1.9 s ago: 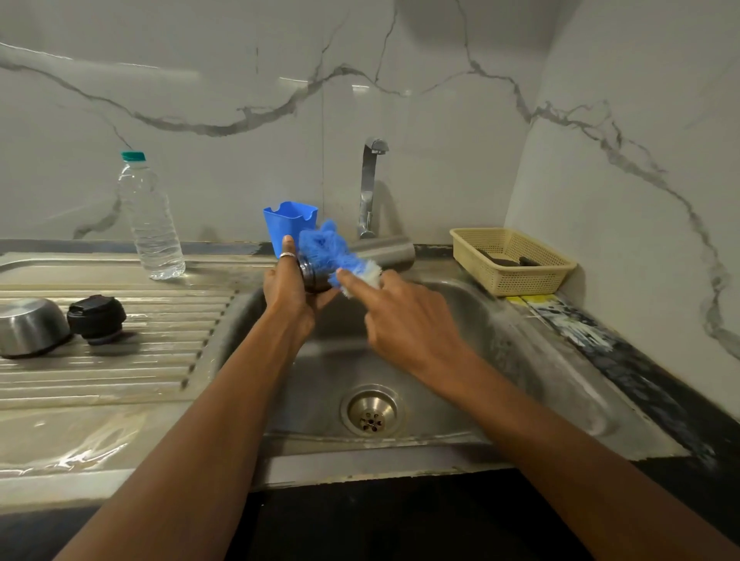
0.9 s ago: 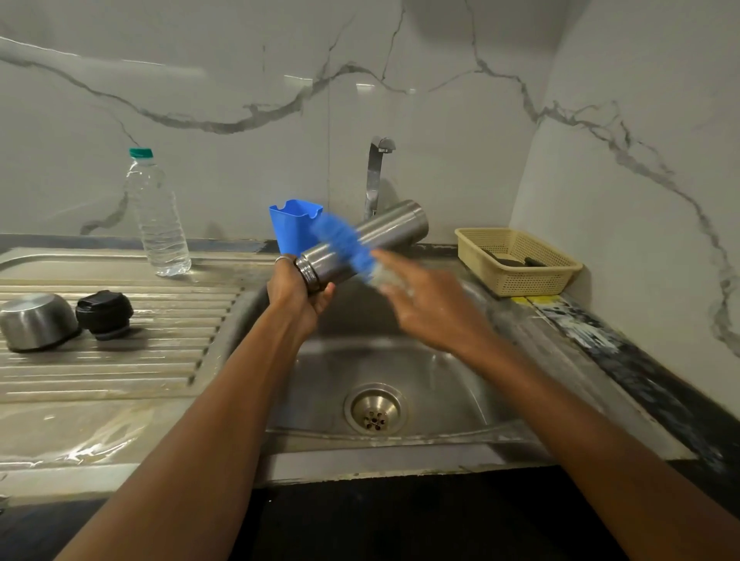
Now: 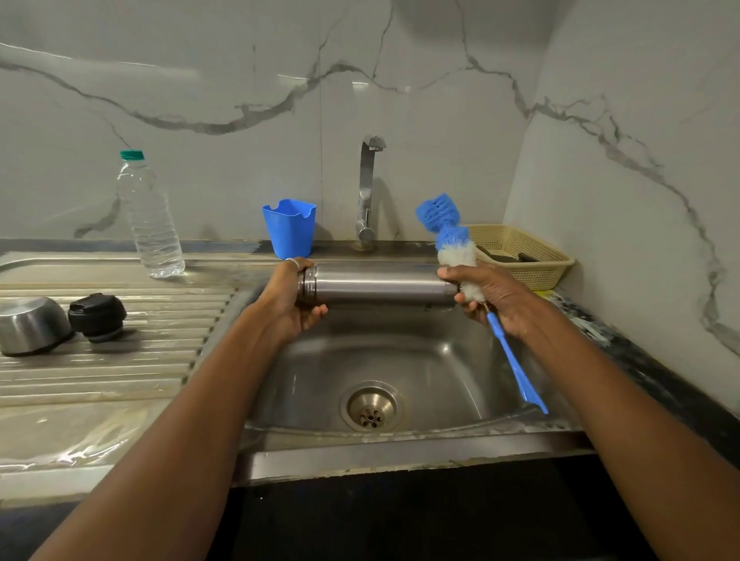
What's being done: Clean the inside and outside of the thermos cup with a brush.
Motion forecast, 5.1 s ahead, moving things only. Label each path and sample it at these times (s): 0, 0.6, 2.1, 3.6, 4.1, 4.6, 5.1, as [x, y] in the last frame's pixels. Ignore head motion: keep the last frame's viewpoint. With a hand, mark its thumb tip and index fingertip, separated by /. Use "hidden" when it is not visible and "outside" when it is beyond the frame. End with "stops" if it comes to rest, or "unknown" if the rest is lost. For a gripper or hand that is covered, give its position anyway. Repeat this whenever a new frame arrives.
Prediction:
stainless steel thermos: [379, 285] [388, 276] [342, 248] [340, 248] [355, 251] [340, 243] [341, 246]
blue and white bottle brush: [479, 298] [487, 297] [380, 305] [423, 283] [465, 284] [464, 279] [475, 276]
left hand: [317, 266]/[324, 281] [329, 245]/[333, 255] [284, 261]/[301, 261] [284, 282]/[315, 280] [291, 275]/[315, 277] [276, 274]/[304, 275] [276, 271]/[303, 276]
right hand: [438, 274]/[446, 269] [448, 251]/[453, 262] [352, 301]/[361, 293] [404, 270]/[407, 263] [450, 233]/[454, 266] [442, 227]/[439, 260] [452, 225]/[452, 260]

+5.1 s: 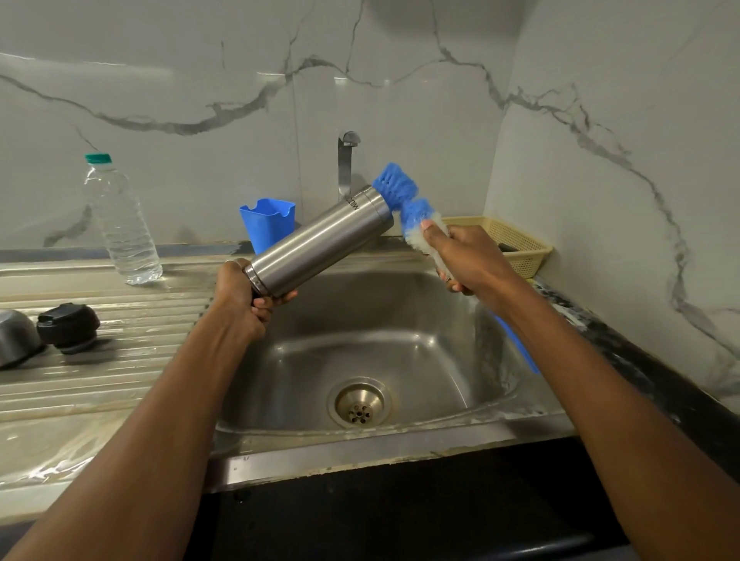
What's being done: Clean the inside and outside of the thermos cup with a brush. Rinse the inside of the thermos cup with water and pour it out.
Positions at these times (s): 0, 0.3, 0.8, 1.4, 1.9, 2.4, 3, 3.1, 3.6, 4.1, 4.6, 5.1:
stainless steel thermos: [320, 244] [318, 248] [321, 249] [333, 260] [320, 251] [326, 256] [319, 258] [321, 262] [323, 292] [323, 296] [322, 302] [326, 303]
blue and white bottle brush: [453, 268] [457, 270] [453, 270] [456, 283] [456, 291] [457, 289] [457, 296] [458, 296] [449, 255] [323, 129] [284, 156] [283, 170]
left hand: [255, 272]/[283, 276] [253, 274]/[281, 277] [253, 275]/[281, 278] [260, 272]/[283, 279] [251, 275]/[277, 277] [251, 273]/[273, 277] [245, 272]/[266, 276] [246, 270]/[263, 277] [261, 261]/[264, 287] [274, 262]/[276, 287] [282, 264]/[284, 289] [284, 264]/[286, 289]
right hand: [428, 218]/[430, 254] [431, 220]/[434, 257] [427, 217]/[429, 256] [431, 233]/[427, 268] [430, 245]/[431, 275] [430, 241]/[428, 275] [428, 247]/[429, 283] [433, 253]/[440, 288] [405, 253]/[419, 238] [293, 145]/[286, 133] [273, 169]/[269, 171] [270, 182]/[258, 171]

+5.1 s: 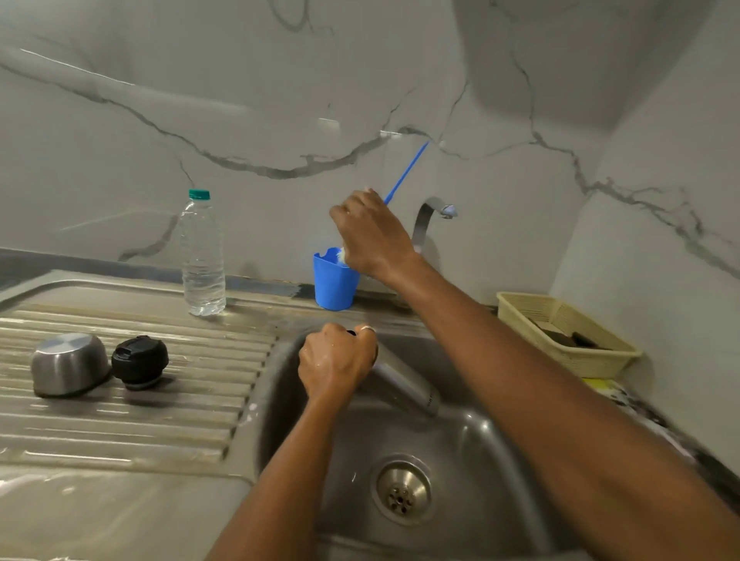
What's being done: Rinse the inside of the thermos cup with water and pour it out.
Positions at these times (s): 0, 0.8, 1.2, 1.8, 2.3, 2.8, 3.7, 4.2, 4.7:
stainless steel thermos: [394, 375] [415, 365] [427, 379] [417, 377] [415, 372] [411, 366] [416, 345] [419, 354] [417, 356]
left hand: [356, 325]/[353, 352] [367, 286]/[363, 328] [401, 283]/[402, 294] [413, 272]/[394, 288] [399, 303]/[427, 339] [395, 310]/[407, 342] [409, 300]/[421, 327] [413, 308]/[421, 334] [400, 313]/[422, 339]
right hand: [356, 240]/[347, 228] [385, 361]/[408, 336] [415, 335]/[429, 346] [404, 336]/[417, 343] [390, 327]/[407, 324] [414, 310]/[404, 322] [416, 310]/[414, 327] [425, 308]/[422, 328] [412, 311]/[407, 331]

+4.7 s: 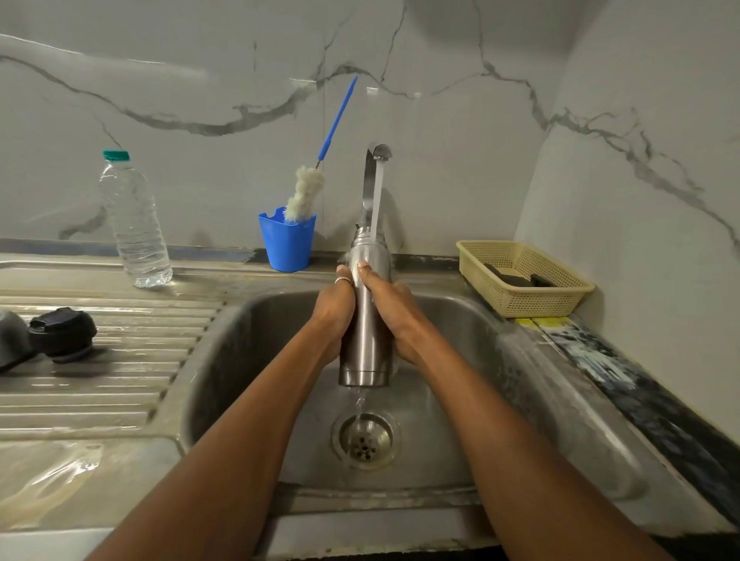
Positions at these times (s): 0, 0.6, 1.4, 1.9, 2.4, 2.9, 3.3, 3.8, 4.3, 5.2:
stainless steel thermos: [367, 309] [359, 314] [368, 320] [365, 314] [361, 321] [365, 343] [383, 324] [366, 306] [363, 298] [369, 307]
left hand: [346, 266]/[372, 291] [335, 256]/[368, 285] [314, 264]/[326, 282] [319, 265]/[333, 286] [321, 265]/[338, 289] [327, 269]/[336, 294] [368, 303]/[330, 315] [350, 276]/[310, 278] [372, 269]/[331, 242] [394, 281]/[372, 285]
right hand: [355, 263]/[357, 285] [346, 272]/[362, 279] [340, 297]/[365, 292] [331, 293]/[357, 286] [333, 300]/[350, 296] [341, 318]/[353, 309] [380, 290]/[389, 304] [382, 288]/[381, 321] [340, 332]/[368, 290] [355, 311]/[368, 294]

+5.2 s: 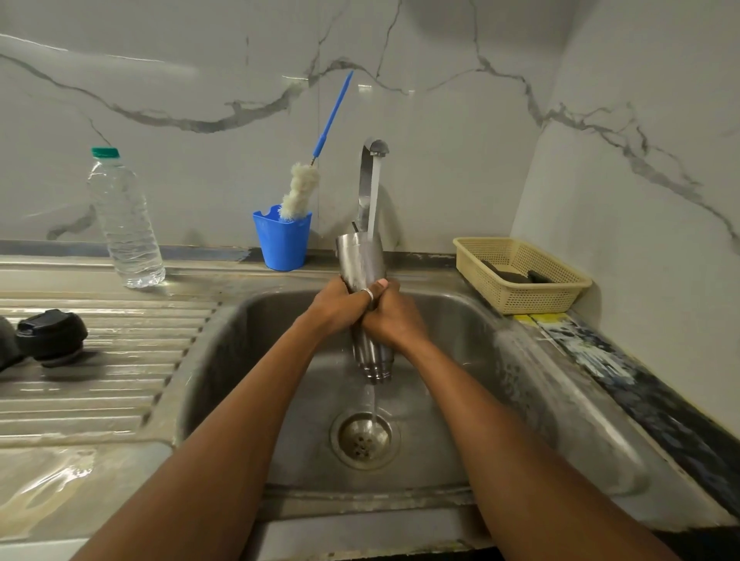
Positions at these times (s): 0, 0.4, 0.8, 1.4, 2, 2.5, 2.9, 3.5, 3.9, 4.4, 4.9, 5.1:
stainless steel thermos: [367, 305] [351, 273] [369, 287] [364, 291] [359, 284] [382, 274] [362, 318] [365, 334] [366, 342] [363, 318] [374, 302] [370, 313]
left hand: [391, 279]/[369, 283] [364, 258]/[341, 272] [358, 254]/[339, 258] [355, 251]/[338, 265] [332, 258]/[307, 269] [342, 278]/[344, 300] [331, 300]/[333, 309] [330, 199]/[348, 225] [333, 197]/[350, 222] [337, 202]/[337, 229] [323, 253]/[319, 275] [324, 269]/[317, 289]
right hand: [353, 310]/[366, 292] [341, 320]/[358, 303] [362, 336]/[384, 306] [368, 332]/[379, 304] [383, 272]/[398, 291] [387, 246]/[420, 241] [340, 287]/[371, 261] [337, 306]/[364, 278] [338, 314]/[367, 287] [336, 296]/[370, 272] [353, 280]/[393, 254] [346, 284]/[388, 259]

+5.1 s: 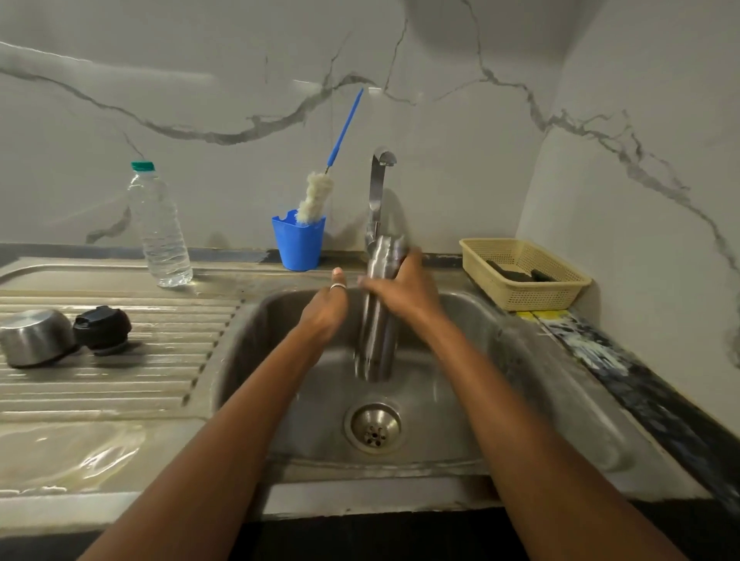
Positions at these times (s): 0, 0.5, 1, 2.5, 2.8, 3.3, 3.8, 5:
stainless steel thermos: [380, 309] [381, 340] [380, 351] [345, 292] [350, 288] [366, 278] [366, 277] [249, 205]
left hand: [338, 268]/[332, 287] [341, 271]/[335, 289] [345, 270]/[341, 290] [345, 259]/[294, 243] [355, 261]/[312, 247] [380, 307]/[351, 267] [380, 302]/[349, 262] [261, 250]/[244, 199]
right hand: [359, 282]/[398, 259] [354, 304]/[391, 280] [353, 312]/[388, 286] [362, 352]/[372, 313] [349, 340]/[369, 308] [348, 323]/[353, 300] [341, 322]/[354, 286] [191, 280]/[268, 217]

